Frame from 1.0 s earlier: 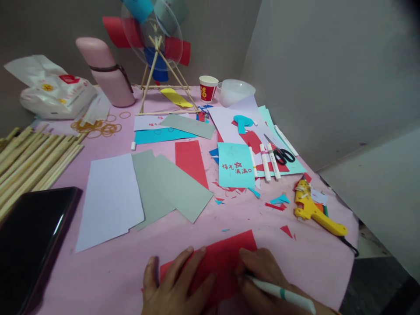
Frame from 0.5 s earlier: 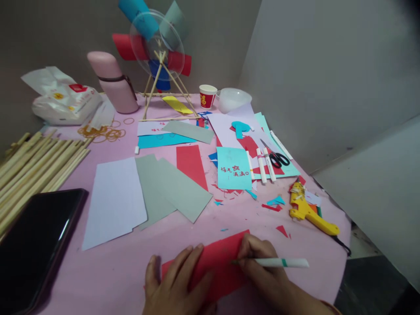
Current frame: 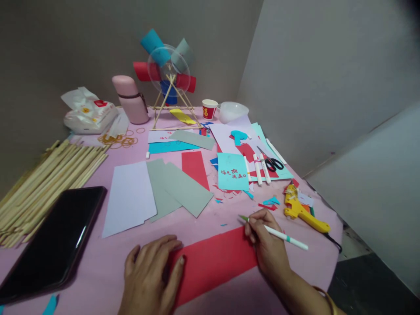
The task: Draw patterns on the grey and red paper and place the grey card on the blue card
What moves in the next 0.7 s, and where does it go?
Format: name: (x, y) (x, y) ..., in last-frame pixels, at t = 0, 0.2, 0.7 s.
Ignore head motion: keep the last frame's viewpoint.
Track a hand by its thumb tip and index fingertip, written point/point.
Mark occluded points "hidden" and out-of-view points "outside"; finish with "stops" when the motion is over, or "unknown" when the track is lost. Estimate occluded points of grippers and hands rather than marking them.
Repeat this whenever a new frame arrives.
white marker with green tip: (276, 233) (275, 236) (261, 238)
left hand: (180, 261)/(180, 245) (189, 269)/(181, 243) (186, 269)/(179, 261)
right hand: (250, 219)/(253, 224) (254, 214)/(252, 215) (244, 220)/(241, 216)

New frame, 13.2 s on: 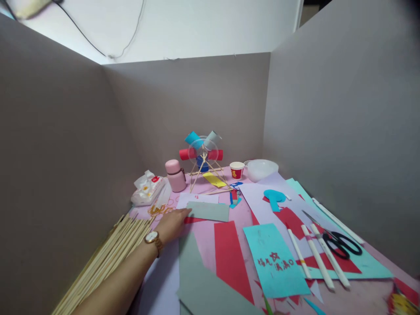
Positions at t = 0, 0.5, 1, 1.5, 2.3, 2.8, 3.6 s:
red paper strip: (196, 219) (188, 218) stops
grey paper card: (215, 293) (215, 293) (226, 308) (230, 307) outside (292, 275) (230, 285)
left hand: (193, 223)/(194, 214) (195, 230)/(195, 218) (198, 266)/(200, 233) outside unknown

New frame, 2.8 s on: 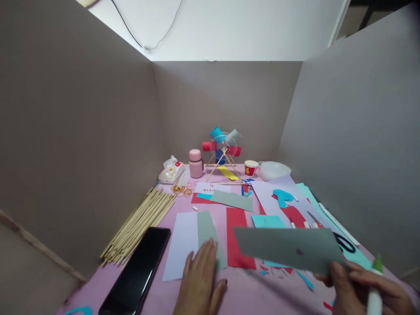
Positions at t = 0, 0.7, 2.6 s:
white marker with green tip: (375, 292) (270, 286) (287, 263)
grey paper card: (289, 248) (236, 249) (238, 251)
pale lavender paper sheet: (182, 243) (182, 243) (190, 226)
left hand: (222, 282)/(219, 252) (210, 266)/(218, 259) (186, 248)/(186, 239)
right hand: (330, 262)/(350, 279) (270, 300)/(258, 290) (287, 255)/(279, 247)

